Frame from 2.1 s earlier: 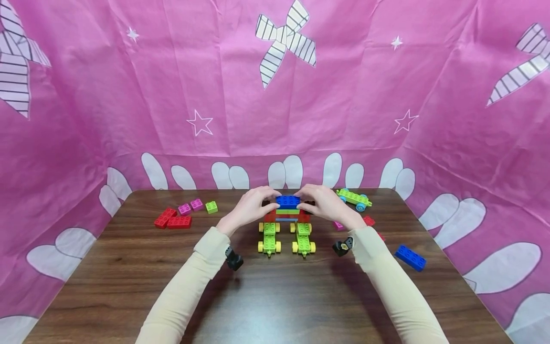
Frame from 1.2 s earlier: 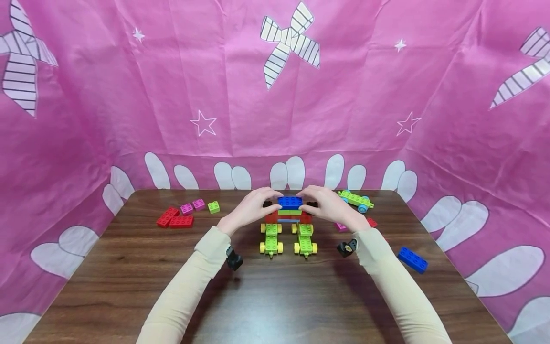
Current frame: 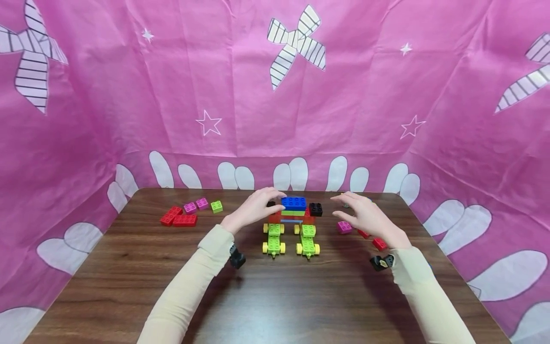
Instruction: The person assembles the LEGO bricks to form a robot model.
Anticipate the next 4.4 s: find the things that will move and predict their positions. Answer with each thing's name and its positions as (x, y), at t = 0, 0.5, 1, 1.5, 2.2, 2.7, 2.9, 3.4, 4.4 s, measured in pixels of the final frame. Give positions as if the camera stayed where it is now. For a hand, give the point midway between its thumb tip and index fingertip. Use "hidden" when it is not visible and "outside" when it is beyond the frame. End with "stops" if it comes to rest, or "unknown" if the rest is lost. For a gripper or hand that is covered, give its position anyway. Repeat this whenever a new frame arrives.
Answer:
blue rectangular brick: (415, 262) (415, 262) (415, 262) (415, 262) (409, 257) (409, 256) (409, 255) (406, 240) (374, 214)
right hand: (339, 209) (370, 219) (398, 235) (409, 253) (409, 254) (423, 264) (423, 262) (419, 245) (386, 218)

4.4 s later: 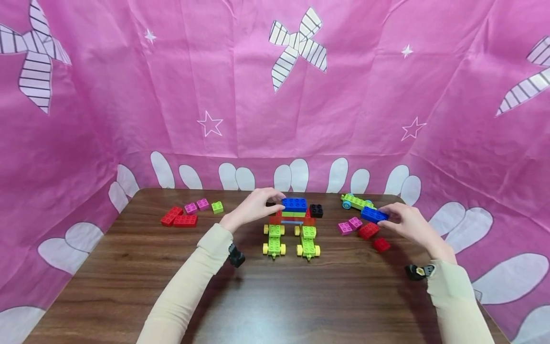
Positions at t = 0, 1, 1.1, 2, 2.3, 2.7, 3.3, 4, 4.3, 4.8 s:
blue rectangular brick: (375, 216) (340, 198) (337, 198) (315, 195) (308, 196) (303, 198) (297, 198) stops
right hand: (387, 219) (350, 201) (347, 200) (325, 198) (319, 199) (313, 200) (307, 201) stops

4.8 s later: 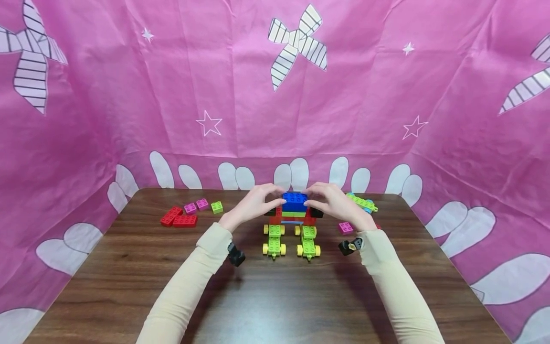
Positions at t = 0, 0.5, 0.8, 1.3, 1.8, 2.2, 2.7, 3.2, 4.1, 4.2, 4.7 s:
left hand: (291, 198) (291, 199) (291, 199) (291, 200) (291, 200) (292, 201) (291, 200) (290, 201) (273, 203) (266, 204) (230, 212)

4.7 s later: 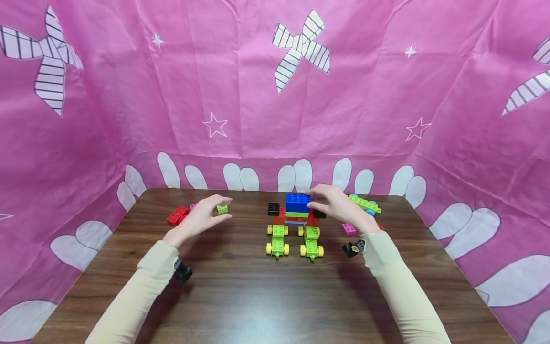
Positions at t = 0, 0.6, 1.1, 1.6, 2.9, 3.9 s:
red rectangular brick: (191, 219) (191, 219) (194, 222) (195, 223) (203, 225) (233, 202)
left hand: (235, 211) (203, 223) (201, 226) (201, 226) (204, 226) (233, 205)

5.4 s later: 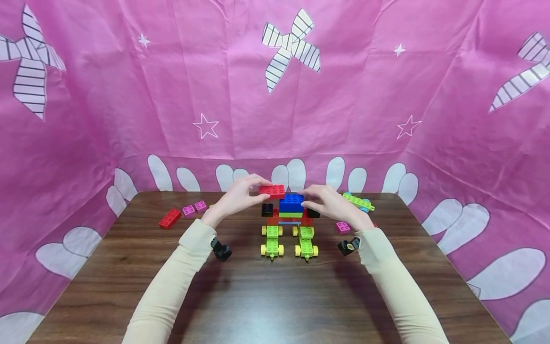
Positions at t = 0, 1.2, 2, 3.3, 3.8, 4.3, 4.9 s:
right hand: (304, 200) (305, 200) (304, 199) (304, 200) (305, 201) (325, 202) (362, 215)

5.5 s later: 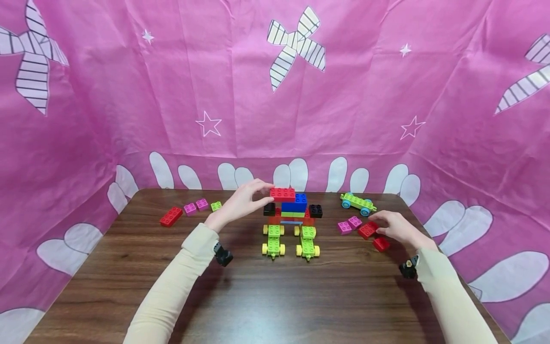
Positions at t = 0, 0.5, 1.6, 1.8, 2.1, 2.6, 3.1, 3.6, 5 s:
red rectangular brick: (368, 230) (369, 229) (371, 217) (366, 211) (355, 206) (338, 199) (325, 194) (315, 193) (307, 194)
right hand: (381, 226) (379, 228) (382, 219) (377, 214) (367, 209) (349, 201) (336, 197) (325, 195) (312, 196)

